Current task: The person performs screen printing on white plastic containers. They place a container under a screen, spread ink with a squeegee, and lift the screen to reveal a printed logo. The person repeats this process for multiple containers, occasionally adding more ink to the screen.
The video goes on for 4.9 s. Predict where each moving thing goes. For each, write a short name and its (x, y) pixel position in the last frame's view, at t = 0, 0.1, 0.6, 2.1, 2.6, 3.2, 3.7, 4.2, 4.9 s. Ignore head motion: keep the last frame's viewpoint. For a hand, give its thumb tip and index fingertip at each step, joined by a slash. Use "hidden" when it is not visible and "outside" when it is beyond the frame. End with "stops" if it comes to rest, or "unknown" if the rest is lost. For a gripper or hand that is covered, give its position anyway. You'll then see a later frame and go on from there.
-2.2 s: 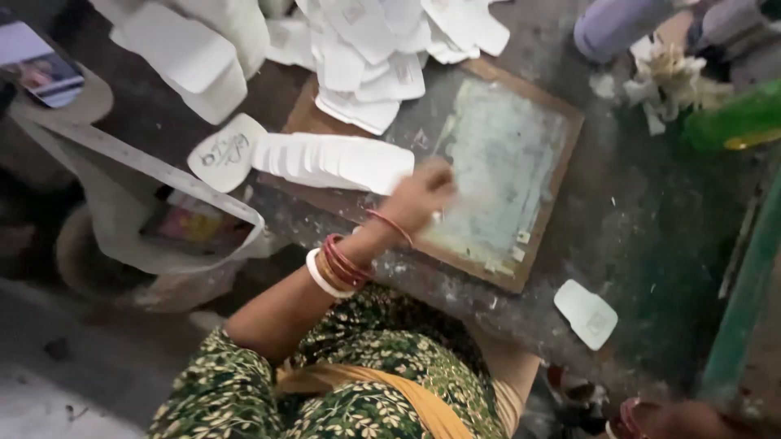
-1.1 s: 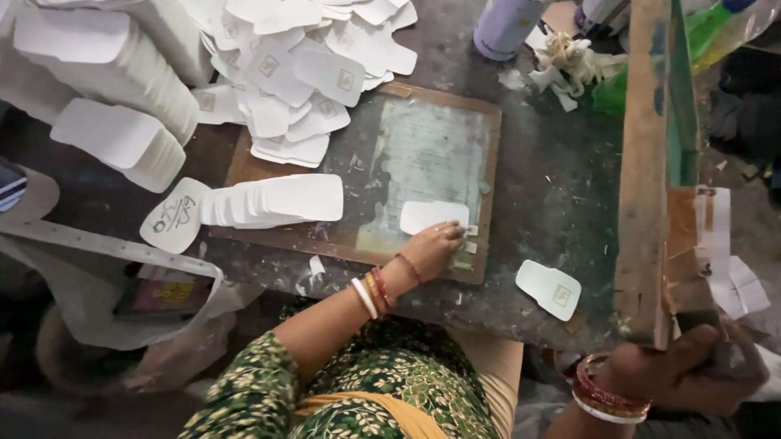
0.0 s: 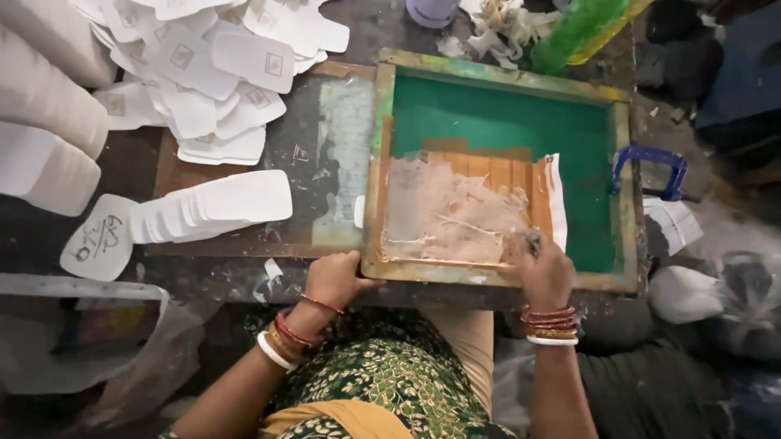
wooden printing screen with green mesh: (503, 177) (503, 173) (498, 170) hidden hidden (603, 103) (611, 112) (596, 105) (504, 182)
small metal squeegee: (532, 241) (514, 245) (410, 184) hidden hidden hidden hidden hidden (409, 190)
fanned stack of white blanks: (211, 207) (211, 207) (211, 207) (222, 214) (233, 218) (235, 209) stops
flat white piece: (250, 198) (250, 198) (250, 198) (254, 213) (262, 221) (347, 216) (372, 214) (338, 232) (338, 232)
left hand: (384, 282)/(353, 271) (384, 283)/(353, 270) (386, 278)/(355, 265) (258, 194)/(218, 171) (346, 216)/(336, 202) (399, 224)/(402, 221) (410, 228)/(420, 222) (411, 240)/(423, 234) (384, 283)/(361, 278)
right hand: (515, 240)/(524, 240) (504, 242)/(511, 243) (409, 191)/(404, 182) unknown

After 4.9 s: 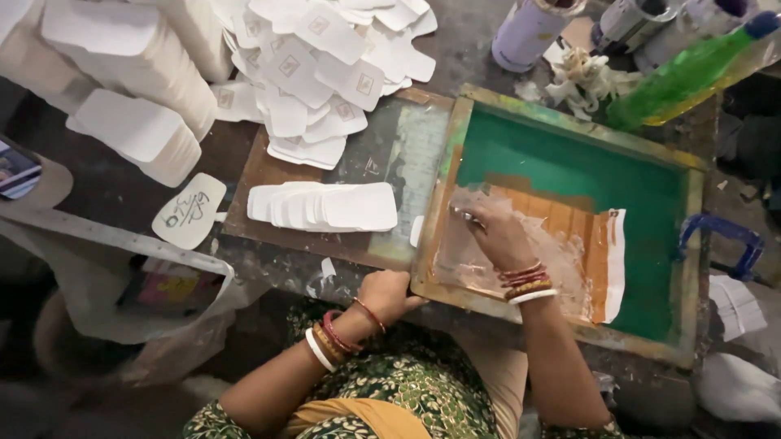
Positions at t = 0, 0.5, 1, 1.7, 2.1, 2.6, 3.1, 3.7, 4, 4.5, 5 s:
wooden printing screen with green mesh: (561, 226) (590, 202) (612, 187) (646, 165) (657, 171) (660, 187) (597, 205) (562, 223) (571, 219) (653, 167) (655, 160)
small metal squeegee: (467, 217) (548, 305) hidden hidden hidden (717, 359) (553, 297) (461, 247) (481, 280) (570, 305) (691, 339)
flat white piece: (416, 230) (416, 230) (451, 237) outside hidden hidden hidden hidden hidden hidden hidden
flat white piece: (361, 206) (361, 206) (361, 206) (356, 201) (408, 225) (447, 231) (424, 241) (424, 241) (424, 241) (459, 249) hidden
left hand: (425, 302)/(402, 293) (455, 299)/(451, 285) (431, 213)/(430, 210) (396, 216)/(386, 194) (424, 248)/(427, 244) (458, 265)/(469, 256) (453, 290)/(454, 294) (422, 303)/(400, 290) (432, 304)/(421, 291) (432, 215)/(431, 209) (384, 223)/(382, 213)
right hand: (468, 225)/(466, 216) (523, 286)/(527, 274) unknown

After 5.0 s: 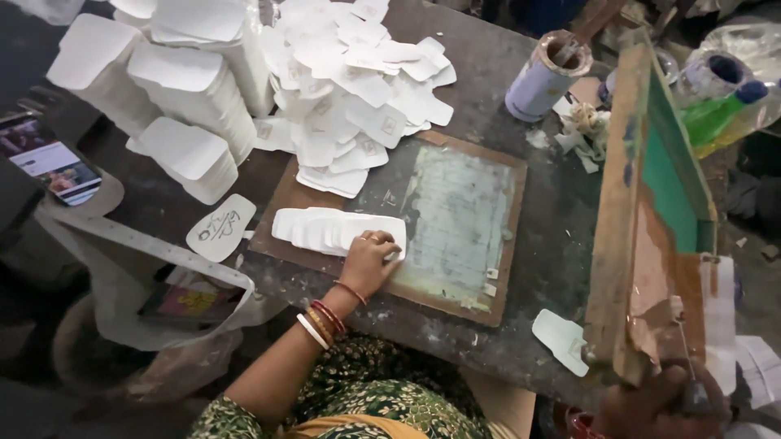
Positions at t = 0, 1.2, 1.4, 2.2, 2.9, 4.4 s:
wooden printing screen with green mesh: (653, 219) (640, 237) (579, 269) (558, 272) (636, 230) (611, 239)
small metal squeegee: (693, 396) (659, 394) (529, 355) (462, 316) hidden (605, 357)
flat white piece: (373, 235) (437, 273) (437, 273) (437, 273) hidden hidden
left hand: (398, 260)/(397, 250) (463, 324)/(477, 319) (446, 329)/(447, 330) (427, 338)/(412, 325) (425, 222)/(419, 216) (460, 339)/(467, 334)
right hand: (668, 379)/(681, 376) (642, 370)/(654, 365) (522, 340)/(532, 326) (465, 343)/(461, 321) (655, 382)/(664, 378) (608, 352)/(619, 349)

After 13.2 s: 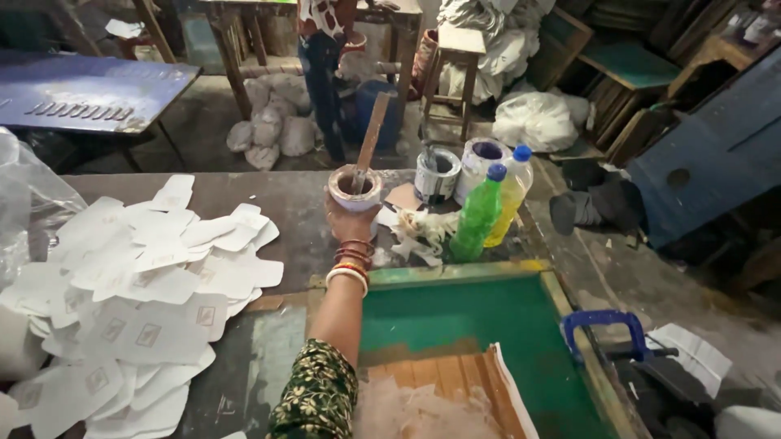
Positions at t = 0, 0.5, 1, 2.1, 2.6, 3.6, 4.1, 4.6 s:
lavender ink can: (355, 201) (340, 218) outside outside outside outside stops
wooden-handled ink spatula: (371, 140) (348, 146) outside outside outside outside outside outside
left hand: (380, 205)/(331, 184) (361, 227)/(319, 196) outside outside outside outside outside outside

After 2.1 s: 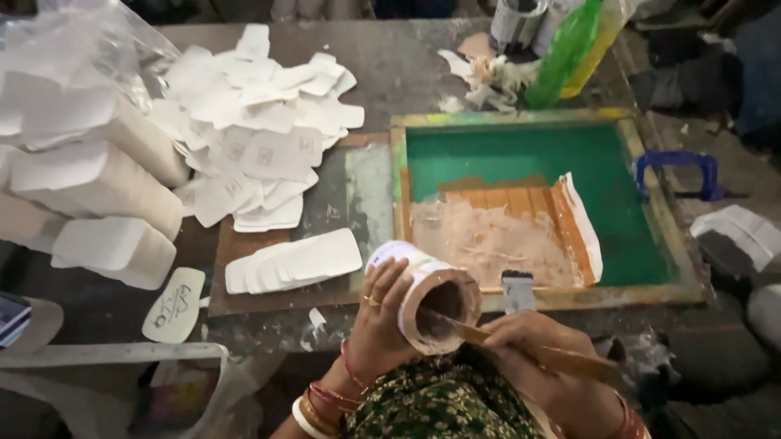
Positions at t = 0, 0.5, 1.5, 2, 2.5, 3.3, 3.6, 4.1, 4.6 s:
lavender ink can: (422, 296) (446, 274) (408, 240) (405, 241) (404, 241) (405, 241) (406, 243) (404, 244) (403, 250)
wooden-handled ink spatula: (519, 346) (524, 329) (641, 320) (622, 333) (624, 322) (608, 318) (555, 315) (596, 300) (651, 307)
left hand: (444, 333)/(411, 275) (477, 327)/(465, 255) (430, 277)/(401, 210) (425, 281)/(394, 212) (424, 280)/(392, 212) (425, 281)/(392, 212) (426, 283)/(394, 214) (426, 283)/(396, 216) (422, 288)/(401, 220)
right hand: (499, 347)/(495, 341) (551, 338)/(551, 329) (673, 360)/(672, 359) (646, 385)/(644, 385) (650, 379)/(650, 386) (622, 365)/(619, 366) (572, 354)/(559, 341) (608, 342)/(595, 325) (719, 346)/(718, 345)

